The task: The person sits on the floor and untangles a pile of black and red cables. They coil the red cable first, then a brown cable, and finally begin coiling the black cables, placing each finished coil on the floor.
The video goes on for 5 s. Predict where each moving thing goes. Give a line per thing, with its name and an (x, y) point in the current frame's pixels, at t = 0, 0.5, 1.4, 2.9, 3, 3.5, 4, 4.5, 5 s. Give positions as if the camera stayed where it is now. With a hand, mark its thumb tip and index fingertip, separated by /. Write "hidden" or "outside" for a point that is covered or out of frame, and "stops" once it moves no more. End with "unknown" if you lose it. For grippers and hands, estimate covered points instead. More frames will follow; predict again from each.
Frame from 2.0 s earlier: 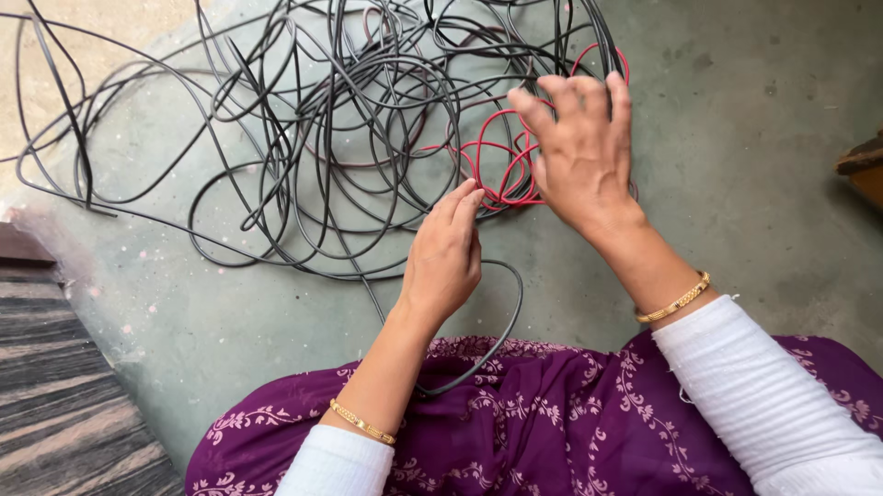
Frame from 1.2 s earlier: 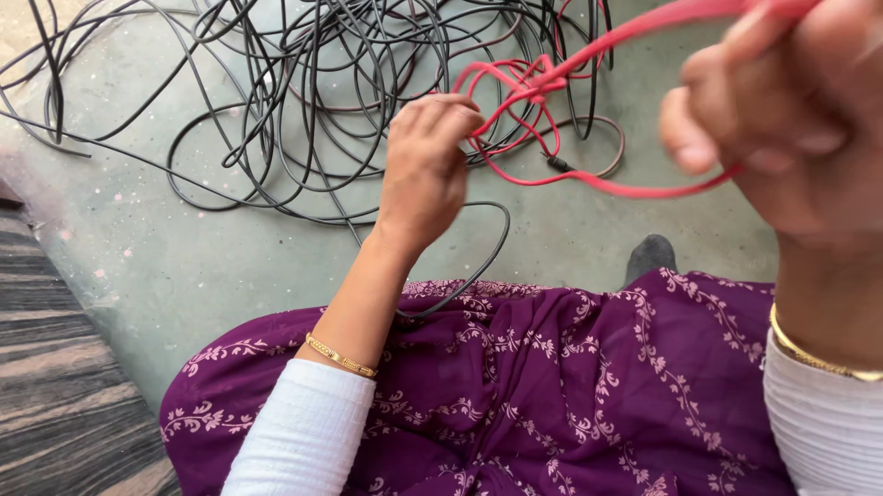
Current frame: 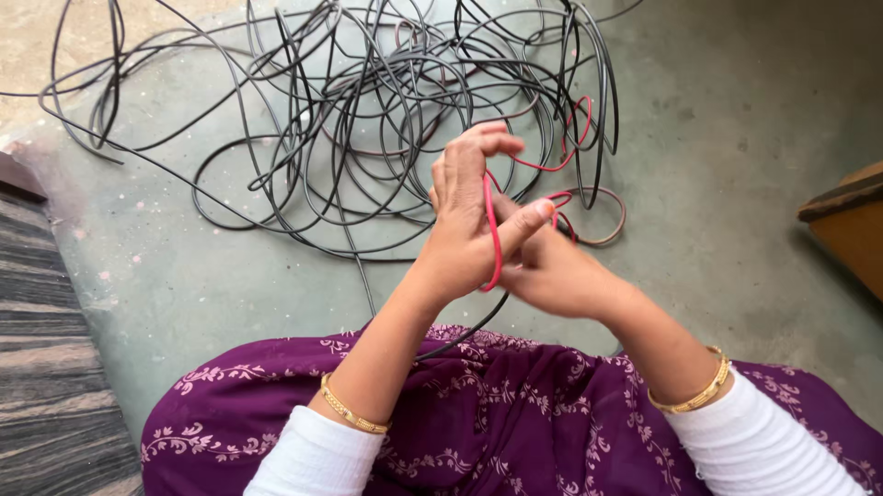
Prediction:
red cable: (531, 193) (596, 193) (509, 209) (547, 212) (575, 194) (501, 196) (569, 223) (547, 216) (534, 200)
left hand: (544, 206)/(514, 146) (502, 241)/(522, 210) (415, 93)/(426, 119) (465, 176)/(482, 144) (434, 165)/(452, 127) (454, 140)/(450, 115) (501, 169)/(503, 152) (333, 62)/(382, 62) (480, 134)/(486, 116)
right hand: (481, 266)/(467, 192) (803, 104)/(729, 131) (763, 152)/(847, 93) (596, 210)/(563, 222) (654, 173)/(620, 200) (496, 253)/(500, 185) (647, 117)/(640, 199) (573, 167)/(574, 205) (488, 270)/(488, 257)

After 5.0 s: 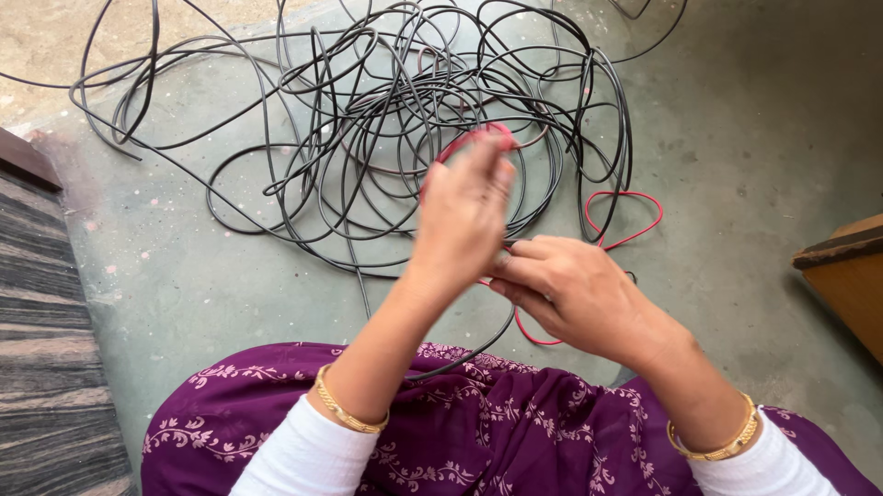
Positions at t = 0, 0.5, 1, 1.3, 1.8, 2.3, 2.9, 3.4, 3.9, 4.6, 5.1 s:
red cable: (552, 227) (583, 242) (564, 209) (542, 176) (545, 181) (598, 227) (426, 271) (538, 228) (588, 217) (540, 210) (511, 220)
left hand: (507, 160)/(512, 143) (571, 212)/(578, 236) (314, 52)/(396, 8) (14, 33)/(48, 130) outside (604, 230)/(627, 260) (65, 81)/(58, 37) (519, 220)/(549, 169) (574, 227)/(622, 188) (510, 162)/(546, 197) (471, 128)/(528, 91)
right hand: (501, 291)/(502, 278) (585, 200)/(596, 177) (585, 205)/(582, 215) (618, 199)/(637, 198) (739, 249)/(790, 191) (523, 299)/(516, 226) (461, 298)/(476, 286) (583, 201)/(612, 198) (628, 175)/(594, 160) (605, 168)/(604, 219) (548, 215)/(497, 236)

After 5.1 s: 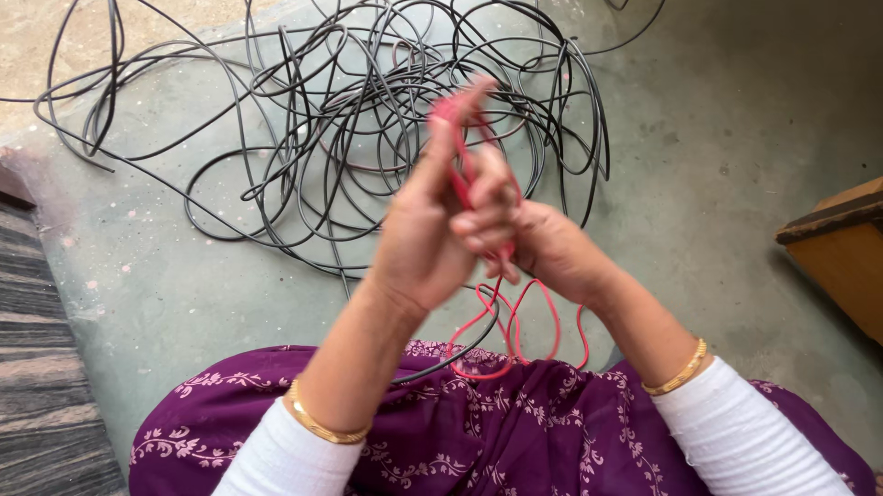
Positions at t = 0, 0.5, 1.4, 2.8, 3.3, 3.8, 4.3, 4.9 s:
red cable: (483, 214) (316, 242) (442, 175) (405, 170) (567, 254) (533, 186) (202, 115) (578, 224)
left hand: (433, 123)/(488, 84) (108, 94)/(196, 97) (479, 184)/(468, 220) (494, 181)/(494, 236) (630, 260)/(623, 354) (465, 124)/(543, 122) (90, 82)/(98, 28) (555, 252)/(590, 274)
right hand: (521, 206)/(474, 230) (459, 309)/(445, 300) (512, 268)/(497, 205) (534, 244)/(554, 125) (590, 253)/(565, 244) (597, 164)/(523, 201) (450, 320)/(442, 312) (601, 159)/(641, 158)

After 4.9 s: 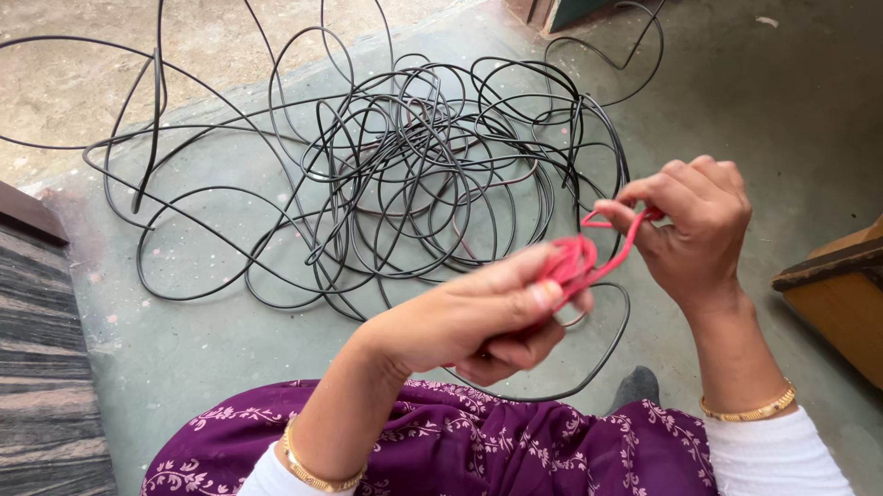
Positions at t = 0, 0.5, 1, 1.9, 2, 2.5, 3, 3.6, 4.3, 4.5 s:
red cable: (573, 262) (299, 185) (449, 241) (524, 298) (511, 279) (356, 202) (433, 231) (478, 238) (425, 232) (468, 255)
left hand: (549, 287)/(582, 308) (164, 122)/(204, 112) (423, 177)/(444, 188) (504, 216)/(519, 248) (470, 189)/(492, 222) (241, 152)/(271, 155) (494, 232)/(483, 227) (449, 187)/(499, 196) (482, 213)/(475, 224) (527, 253)/(524, 280)
right hand: (594, 203)/(630, 203) (745, 173)/(728, 204) (515, 256)/(560, 155) (560, 211)/(543, 256) (531, 235)/(504, 251) (456, 326)/(459, 321) (498, 263)/(511, 250) (480, 285)/(475, 257) (516, 242)/(498, 223) (520, 236)/(521, 207)

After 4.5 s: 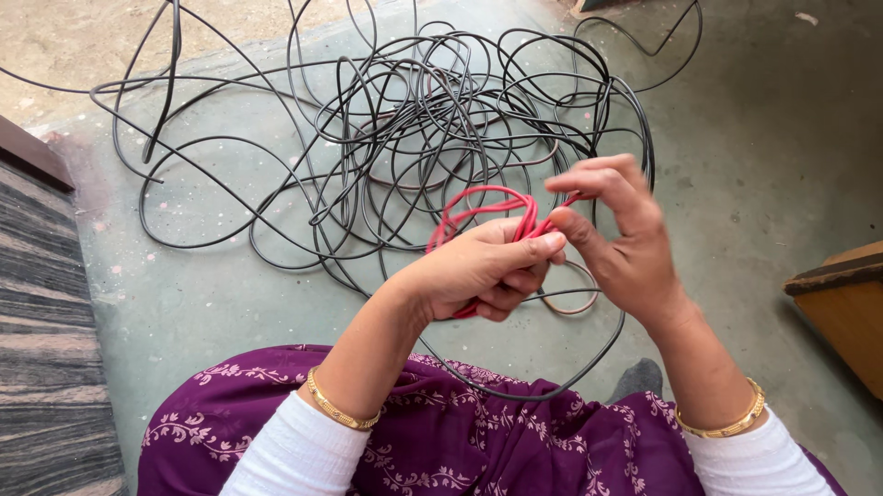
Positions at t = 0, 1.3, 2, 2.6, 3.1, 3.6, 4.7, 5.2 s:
red cable: (490, 231) (705, 160) (713, 261) stops
brown cable: (579, 276) (579, 276) (579, 276) (514, 265) (548, 181) (701, 203) (516, 246) (529, 208)
tangled black cables: (421, 138) (421, 138) (421, 138) (421, 138) (381, 138) (317, 117) (328, 136) (327, 138)
left hand: (559, 232)/(552, 260) (477, 215)/(464, 197) (488, 281)/(489, 241) (454, 283)/(473, 253) (409, 217)/(403, 211) (316, 190)/(297, 181) (435, 292)/(425, 270) (434, 224)/(423, 186)
right hand: (554, 214)/(557, 184) (800, 152)/(768, 157) (731, 160)/(733, 161) (512, 280)/(524, 256) (582, 190)/(575, 185) outside (451, 324)/(453, 295) (564, 191)/(520, 222)

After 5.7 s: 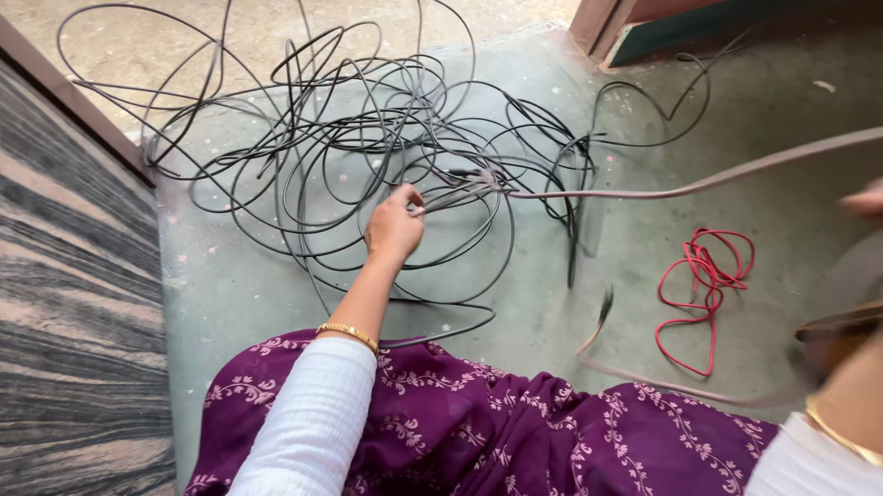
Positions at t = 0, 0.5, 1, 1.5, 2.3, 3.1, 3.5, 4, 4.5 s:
brown cable: (648, 194) (592, 267) (507, 300) (562, 292) (510, 216) (565, 139) (556, 254) (550, 256) (558, 250)
tangled black cables: (379, 145) (380, 156) (372, 161) (376, 157) (367, 143) (381, 136) (374, 150) stops
left hand: (421, 212)/(416, 204) (467, 224)/(457, 220) (479, 237)/(470, 233) (432, 188)/(425, 192) (464, 175)/(447, 180) (409, 227)/(406, 212) (510, 209)/(499, 215) (549, 310)/(523, 302) (513, 249)/(518, 243)
right hand: (846, 187)/(826, 177) (488, 256)/(502, 225) (446, 339)/(446, 346) (592, 319)/(605, 320) (503, 170)/(511, 165) outside/(840, 26) (615, 188)/(595, 195) (618, 188)/(594, 191) (631, 202)/(630, 196)

